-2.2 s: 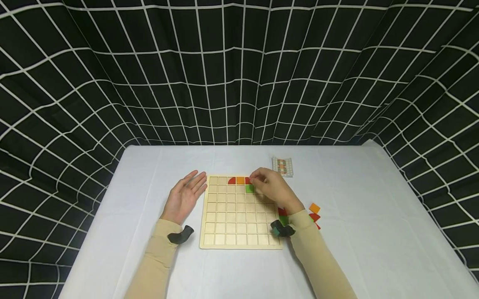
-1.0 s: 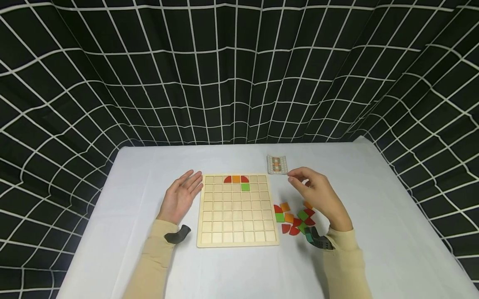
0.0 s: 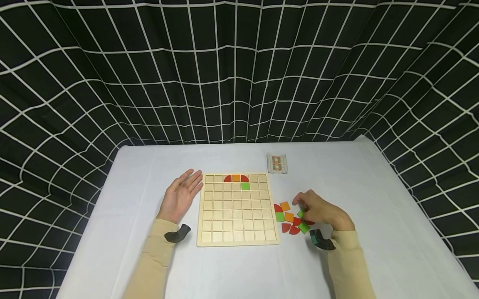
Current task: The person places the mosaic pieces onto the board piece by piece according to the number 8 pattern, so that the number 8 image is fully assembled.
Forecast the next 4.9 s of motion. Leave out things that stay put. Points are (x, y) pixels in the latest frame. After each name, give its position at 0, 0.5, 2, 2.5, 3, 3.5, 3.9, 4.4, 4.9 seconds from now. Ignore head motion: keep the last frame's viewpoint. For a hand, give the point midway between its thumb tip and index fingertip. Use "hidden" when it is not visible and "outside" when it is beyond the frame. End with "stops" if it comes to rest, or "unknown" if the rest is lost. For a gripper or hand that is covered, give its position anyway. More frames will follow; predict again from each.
green square tile: (302, 213) (296, 201) (291, 192) (286, 183) (271, 169) (258, 163) (244, 163) (237, 169) (234, 175)
right hand: (303, 213) (299, 204) (297, 189) (293, 182) (280, 169) (267, 162) (252, 163) (244, 168) (240, 173)

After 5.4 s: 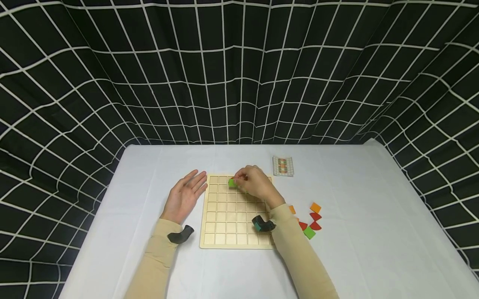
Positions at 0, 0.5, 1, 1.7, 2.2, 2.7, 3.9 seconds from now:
right hand: (239, 182) (238, 186) (238, 187) (238, 187) (241, 184) (250, 178) (312, 196)

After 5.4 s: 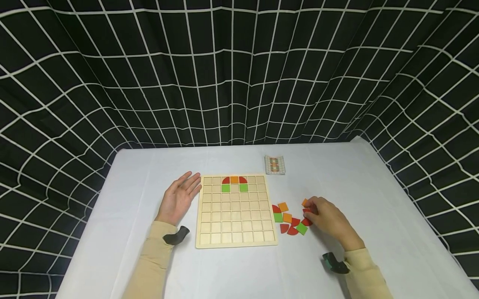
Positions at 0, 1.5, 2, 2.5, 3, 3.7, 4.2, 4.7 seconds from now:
red quarter-circle tile: (307, 211) (283, 190) (261, 183) (250, 185) (244, 191) (243, 196) stops
right hand: (310, 213) (285, 189) (265, 182) (256, 184) (252, 188) (249, 194) stops

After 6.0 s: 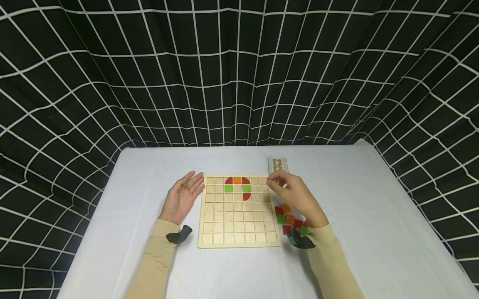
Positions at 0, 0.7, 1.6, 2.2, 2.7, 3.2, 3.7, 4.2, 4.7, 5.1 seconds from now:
red quarter-circle tile: (279, 211) (279, 211) (279, 211) (279, 207) (279, 201) (280, 198) (279, 192) (267, 188) (251, 189) (238, 185)
right hand: (272, 182) (284, 193) (281, 206) (281, 204) (280, 203) (282, 200) (283, 193) (272, 189) (257, 189) (245, 184)

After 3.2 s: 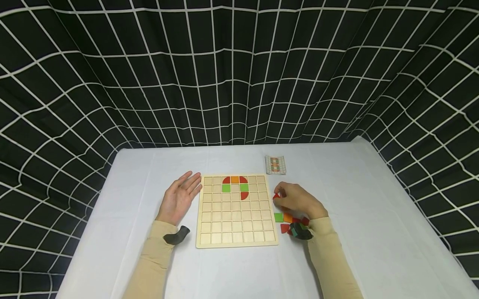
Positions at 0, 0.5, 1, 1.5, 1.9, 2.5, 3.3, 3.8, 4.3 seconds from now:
red quarter-circle tile: (277, 197) (276, 191) (264, 187) (248, 188) (235, 185) (228, 189) (226, 196) stops
right hand: (280, 199) (280, 191) (270, 188) (255, 188) (242, 183) (234, 187) (233, 193) (233, 193) (237, 189)

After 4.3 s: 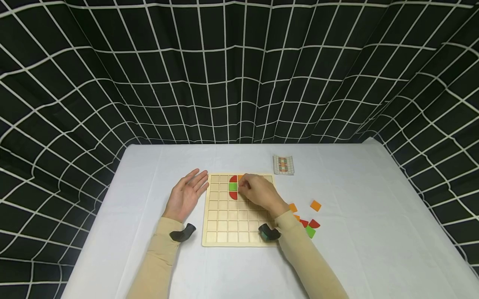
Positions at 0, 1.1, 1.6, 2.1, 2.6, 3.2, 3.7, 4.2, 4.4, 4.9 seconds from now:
orange square tile: (293, 208) (293, 208) (293, 208) (290, 205) (288, 201) (287, 199) (285, 190) (265, 181) (261, 183) (249, 187)
right hand: (244, 188) (290, 188) (288, 198) (285, 196) (287, 192) (294, 202) (286, 192) (270, 181) (267, 181) (254, 185)

